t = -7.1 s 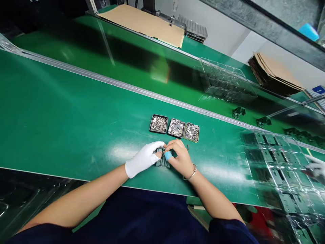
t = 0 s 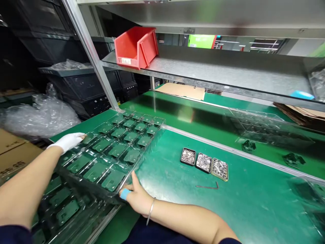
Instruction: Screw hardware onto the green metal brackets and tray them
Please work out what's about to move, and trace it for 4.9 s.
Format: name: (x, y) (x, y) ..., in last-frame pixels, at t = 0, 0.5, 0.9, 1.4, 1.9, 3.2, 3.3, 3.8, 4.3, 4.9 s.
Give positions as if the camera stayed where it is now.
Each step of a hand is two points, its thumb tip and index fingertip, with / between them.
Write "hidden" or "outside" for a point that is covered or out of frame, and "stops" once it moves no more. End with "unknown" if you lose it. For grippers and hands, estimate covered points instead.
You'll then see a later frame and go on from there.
green metal bracket: (157, 122) (150, 122) (151, 120) (201, 177) (197, 188) stops
clear plastic tray of green brackets: (112, 150) (115, 137) stops
L-shaped hex key: (209, 187) (209, 187) (209, 187) (211, 192) hidden hidden hidden (226, 183) stops
small silver screw: hidden hidden hidden hidden hidden hidden (188, 156) (189, 156) (192, 162) (208, 180)
left hand: (84, 135)/(87, 136) (150, 124)/(150, 122) (158, 114)/(155, 113) (194, 180)/(194, 184) (179, 161)/(181, 162) (184, 156)/(186, 155) (187, 157)/(188, 156) (188, 156)/(188, 157) (193, 161)/(191, 161) (198, 200)/(197, 177)
right hand: (115, 194)/(132, 171) (140, 194)/(138, 184) (207, 195)/(202, 194) (217, 195)/(209, 194) (206, 171)/(201, 166) (192, 154)/(191, 155) (191, 155)/(191, 155) (190, 155)/(189, 156) (192, 163)/(193, 161) (210, 180)/(209, 182)

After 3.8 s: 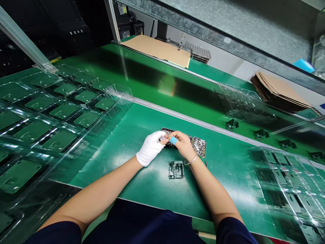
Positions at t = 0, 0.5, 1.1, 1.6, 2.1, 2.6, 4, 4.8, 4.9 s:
small silver screw: (168, 138) (171, 146) (188, 162) (180, 168) (179, 168) (177, 169) hidden hidden hidden
left hand: (168, 139)/(167, 139) (172, 146)/(170, 145) (176, 180)/(176, 159) (175, 178)/(178, 164) (175, 177)/(178, 164) (174, 168)/(178, 162) (170, 154)/(172, 150) (183, 143)/(178, 145) (184, 141)/(179, 143)
right hand: (169, 138)/(169, 138) (171, 148)/(172, 145) (190, 162)/(189, 164) (184, 170)/(181, 173) (183, 170)/(181, 172) (181, 171)/(180, 171) (188, 143)/(185, 143) (187, 148)/(183, 145) (188, 146)/(184, 143)

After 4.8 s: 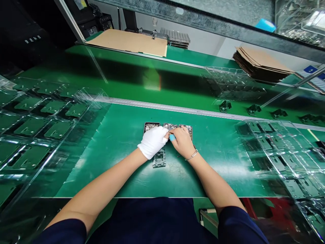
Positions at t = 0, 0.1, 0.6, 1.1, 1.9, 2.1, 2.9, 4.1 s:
left hand: (167, 132)/(164, 135) (168, 130)/(165, 134) (169, 131)/(169, 134) (161, 143)/(159, 148) (158, 162)/(160, 150) (158, 163)/(159, 150) (159, 152)/(160, 144) (152, 170)/(152, 154)
right hand: (173, 136)/(168, 134) (173, 134)/(169, 132) (176, 133)/(171, 131) (166, 143)/(165, 144) (164, 154)/(162, 156) (167, 154)/(161, 153) (171, 152)/(166, 150) (173, 163)/(166, 161)

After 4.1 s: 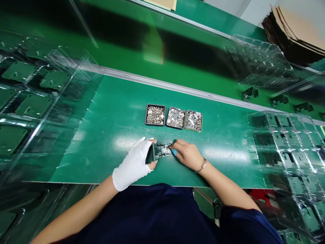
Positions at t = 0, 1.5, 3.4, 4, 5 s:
green metal bracket: (159, 152) (168, 147) (160, 152) (169, 151) (167, 146)
left hand: (155, 159)/(155, 142) (166, 155)/(170, 136) (159, 140)/(158, 139) (164, 146)/(160, 150) (168, 142)/(172, 137)
right hand: (178, 151)/(170, 149) (201, 126)/(193, 124) (164, 146)/(156, 140) (173, 148)/(170, 147) (173, 140)/(172, 142)

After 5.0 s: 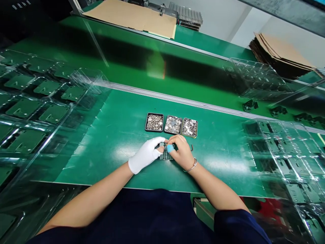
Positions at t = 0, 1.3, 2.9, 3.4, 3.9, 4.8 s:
green metal bracket: (165, 152) (210, 95) stops
green metal bracket: hidden hidden (61, 92) (56, 82) (161, 162) (161, 162)
left hand: (165, 146)/(169, 143) (162, 142)/(163, 134) (56, 94)/(73, 90) (61, 83)/(86, 89) (162, 138)/(157, 145) (150, 115)/(150, 120)
right hand: (169, 144)/(168, 146) (172, 140)/(170, 137) unknown

